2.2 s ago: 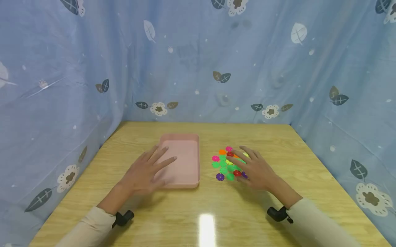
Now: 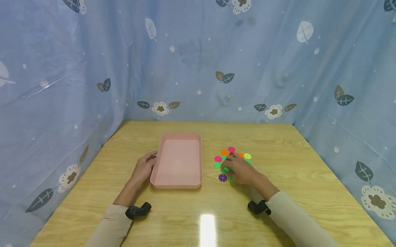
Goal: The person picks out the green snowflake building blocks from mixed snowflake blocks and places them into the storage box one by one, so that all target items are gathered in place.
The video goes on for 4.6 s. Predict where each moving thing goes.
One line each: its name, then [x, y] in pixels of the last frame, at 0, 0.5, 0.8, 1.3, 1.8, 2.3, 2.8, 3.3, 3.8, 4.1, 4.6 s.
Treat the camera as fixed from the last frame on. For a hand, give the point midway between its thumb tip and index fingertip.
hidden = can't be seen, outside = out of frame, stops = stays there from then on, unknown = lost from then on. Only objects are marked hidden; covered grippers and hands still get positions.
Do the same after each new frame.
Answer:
green snowflake block: [226, 169] [225, 168] [225, 168] [223, 160] [210, 150] [200, 145] [189, 139] [178, 147] [174, 152] [174, 153] [171, 154]
left hand: [157, 154] [158, 156] [158, 157] [158, 157] [159, 158] [159, 158] [161, 159] [163, 159] stops
right hand: [225, 173] [225, 172] [226, 171] [223, 161] [210, 149] [200, 144] [189, 139] [178, 146] [174, 151] [174, 152] [171, 152]

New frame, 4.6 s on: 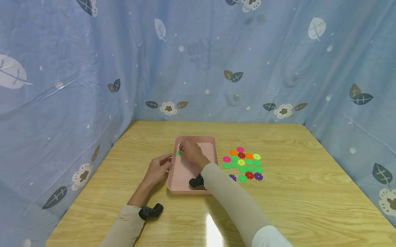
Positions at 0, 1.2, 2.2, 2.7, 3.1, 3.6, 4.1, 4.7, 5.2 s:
green snowflake block: [227, 165] [227, 165] [227, 165] [227, 165] [227, 165] [226, 165] [227, 164] [223, 153] [213, 147]
right hand: [179, 152] [192, 141] [214, 139] [223, 155] [226, 162] [228, 167] [229, 165] [224, 153] [213, 148]

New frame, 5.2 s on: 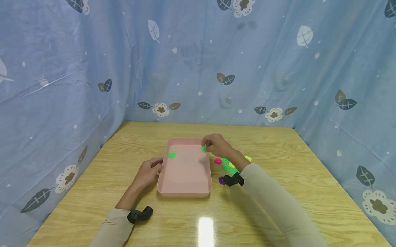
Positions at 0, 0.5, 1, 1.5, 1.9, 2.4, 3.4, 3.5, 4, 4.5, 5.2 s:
green snowflake block: [204, 148] [193, 146] [187, 151] [181, 156] [179, 156] [177, 156] [178, 156] stops
right hand: [204, 149] [193, 148] [186, 152] [181, 157] [179, 155] [176, 156] [176, 155] [175, 155] [176, 155] [175, 156] [179, 149]

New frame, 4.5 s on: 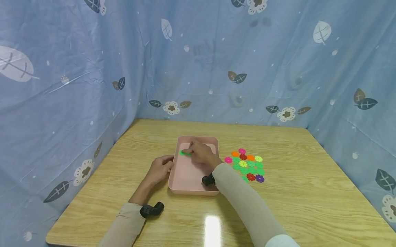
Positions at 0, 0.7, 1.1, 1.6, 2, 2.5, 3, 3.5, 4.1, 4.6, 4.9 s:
right hand: [185, 154] [189, 147] [196, 142] [210, 140] [222, 144] [226, 150] [235, 152] [237, 156] [237, 159] stops

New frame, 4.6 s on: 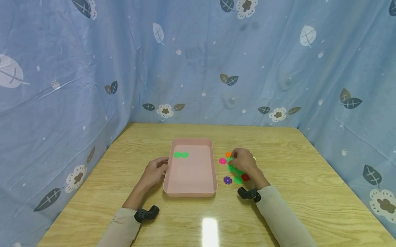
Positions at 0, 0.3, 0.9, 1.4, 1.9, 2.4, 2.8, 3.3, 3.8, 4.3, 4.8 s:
green snowflake block: [230, 160] [230, 159] [221, 149] [214, 145] [201, 144] [194, 149] [193, 153] stops
right hand: [231, 162] [232, 162] [222, 150] [215, 145] [202, 144] [196, 148] [194, 152] [193, 153] [187, 157] [187, 158] [192, 154]

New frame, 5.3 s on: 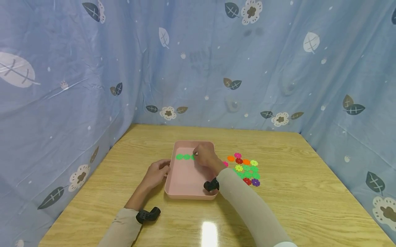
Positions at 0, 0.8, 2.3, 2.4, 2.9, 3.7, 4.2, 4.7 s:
right hand: [194, 157] [194, 152] [216, 150] [218, 152] [229, 158] [233, 172] [233, 173] [233, 169]

